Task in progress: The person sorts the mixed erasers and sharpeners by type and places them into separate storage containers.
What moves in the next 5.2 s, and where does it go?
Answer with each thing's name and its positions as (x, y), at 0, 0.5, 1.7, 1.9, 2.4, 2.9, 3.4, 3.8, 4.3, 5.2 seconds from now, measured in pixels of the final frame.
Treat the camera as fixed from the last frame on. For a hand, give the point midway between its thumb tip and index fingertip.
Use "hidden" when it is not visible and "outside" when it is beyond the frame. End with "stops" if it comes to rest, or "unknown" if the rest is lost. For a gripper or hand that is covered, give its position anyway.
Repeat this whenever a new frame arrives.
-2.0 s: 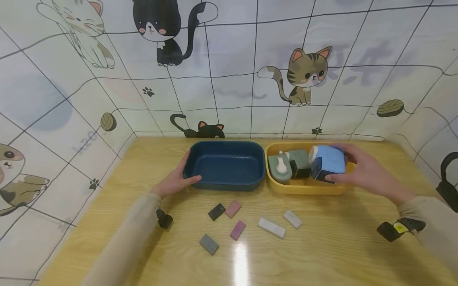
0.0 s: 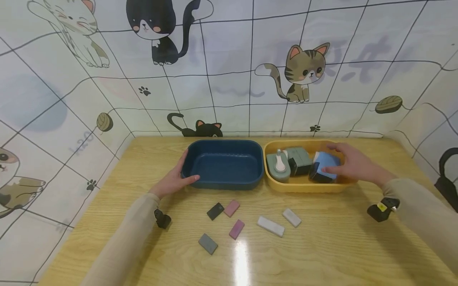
right hand: (326, 158) (327, 156) (315, 169) (313, 172) (308, 180) (303, 192) (299, 200) (297, 208) (294, 216) (292, 220)

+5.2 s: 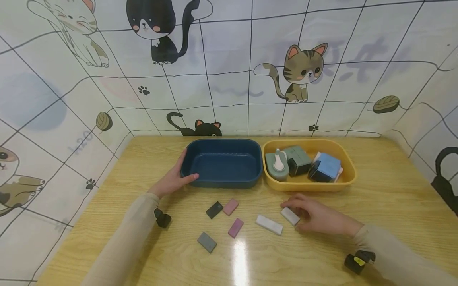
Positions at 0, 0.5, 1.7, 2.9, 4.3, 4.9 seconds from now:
short white eraser: (291, 216) (290, 215) (283, 207) (272, 206) (261, 195) (258, 192)
right hand: (290, 218) (290, 218) (284, 208) (272, 208) (262, 197) (259, 193)

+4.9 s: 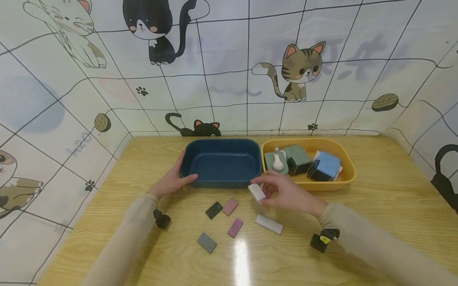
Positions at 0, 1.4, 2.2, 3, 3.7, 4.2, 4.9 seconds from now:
short white eraser: (257, 191) (232, 185) (226, 171) (222, 155) (226, 153) (229, 161) (229, 169)
right hand: (258, 193) (232, 186) (226, 172) (223, 155) (227, 154) (231, 162) (232, 164)

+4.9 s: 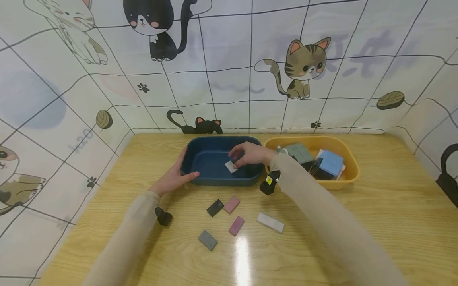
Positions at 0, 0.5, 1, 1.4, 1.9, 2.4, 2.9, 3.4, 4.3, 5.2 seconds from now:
right hand: (234, 162) (238, 162) (239, 170) (249, 188) (258, 211) (265, 221) (267, 227) (269, 231) (266, 230) (263, 223)

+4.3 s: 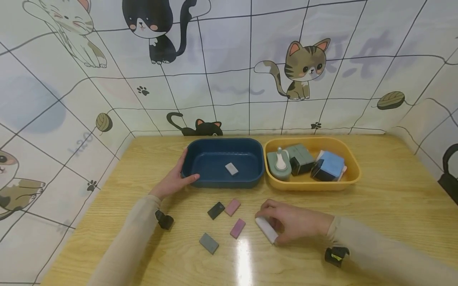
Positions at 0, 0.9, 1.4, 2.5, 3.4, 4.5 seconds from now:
long white eraser: (267, 230) (264, 225) (262, 221) (257, 214) (251, 208) (246, 199)
right hand: (267, 232) (264, 225) (263, 222) (258, 215) (251, 209) (248, 199)

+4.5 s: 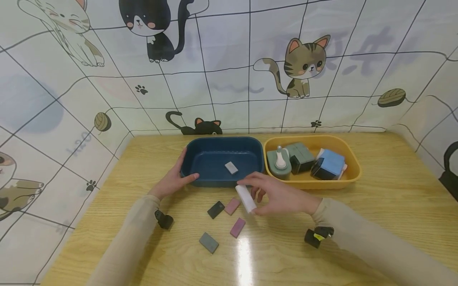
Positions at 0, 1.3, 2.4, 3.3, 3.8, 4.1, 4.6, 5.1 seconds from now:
long white eraser: (246, 199) (240, 184) (234, 174) (232, 167) (231, 164) (231, 163) (232, 163) (235, 162)
right hand: (247, 198) (242, 184) (236, 173) (233, 167) (232, 164) (233, 163) (234, 164) (236, 161)

